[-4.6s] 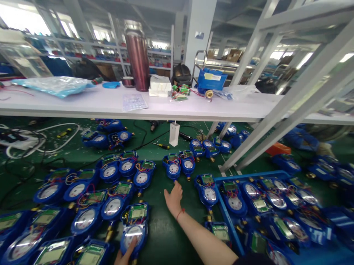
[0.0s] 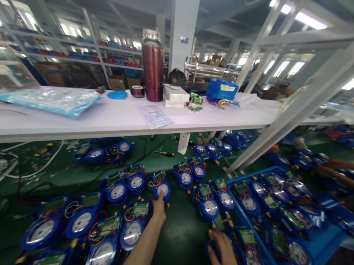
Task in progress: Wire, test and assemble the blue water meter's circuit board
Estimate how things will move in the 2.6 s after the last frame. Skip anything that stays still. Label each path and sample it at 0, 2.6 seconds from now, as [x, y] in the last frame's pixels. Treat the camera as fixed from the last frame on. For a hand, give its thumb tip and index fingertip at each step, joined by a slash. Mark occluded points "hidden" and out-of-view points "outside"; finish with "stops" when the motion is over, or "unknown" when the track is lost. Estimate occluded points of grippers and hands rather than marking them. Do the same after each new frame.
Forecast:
blue water meter: [220, 247] [226, 251]
blue water meter: [160, 187] [166, 176]
blue water meter: [133, 227] [183, 210]
blue water meter: [103, 247] [138, 242]
left hand: [162, 189]/[161, 190] [138, 233]/[140, 240]
right hand: [207, 235]/[203, 223] [185, 206]/[185, 206]

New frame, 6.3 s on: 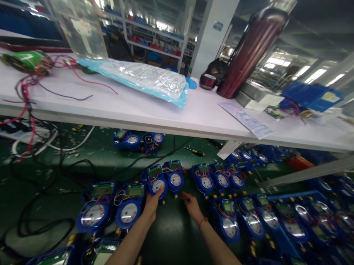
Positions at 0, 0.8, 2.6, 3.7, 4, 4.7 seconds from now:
blue water meter: [157, 182] [158, 185] [167, 190] stops
blue water meter: [175, 177] [176, 178] [187, 190] stops
blue water meter: hidden hidden [208, 239] [208, 229] stops
blue water meter: hidden hidden outside outside outside [182, 254]
left hand: [159, 187]/[156, 185] [161, 188]/[157, 186] [209, 253]/[202, 237] outside outside outside/[169, 256]
right hand: [180, 200]/[180, 200] [179, 179]/[178, 179] [208, 248]/[211, 232] outside outside outside/[191, 250]

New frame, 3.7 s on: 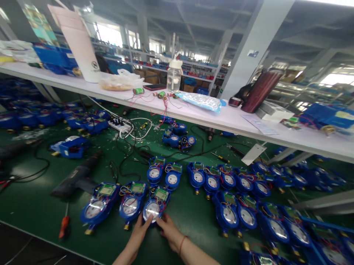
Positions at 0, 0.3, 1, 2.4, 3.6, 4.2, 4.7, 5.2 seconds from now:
blue water meter: [155, 206] [158, 211] [205, 216] [205, 204] stops
blue water meter: [173, 177] [173, 177] [173, 177] outside outside outside stops
blue water meter: [131, 204] [131, 204] [131, 204] [131, 204] [131, 204] [131, 203] [171, 251] outside
left hand: [151, 212]/[149, 210] [158, 219]/[155, 215] [198, 220]/[194, 217] outside/[194, 253] [172, 249]/[173, 241] [133, 199]/[135, 197] [170, 260]/[169, 244] outside/[196, 256]
right hand: [156, 217]/[158, 214] [160, 219]/[162, 216] [212, 221]/[212, 221] outside outside/[206, 257] [169, 261]/[163, 263] outside/[182, 257] outside

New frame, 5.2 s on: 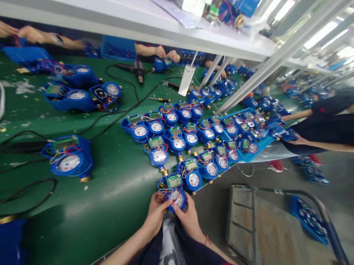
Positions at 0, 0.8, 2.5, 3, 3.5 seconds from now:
blue water meter: outside outside outside outside [69, 246]
left hand: [172, 199]/[164, 192] [118, 195]/[116, 195] [65, 184]/[57, 179] outside [70, 254]/[71, 239]

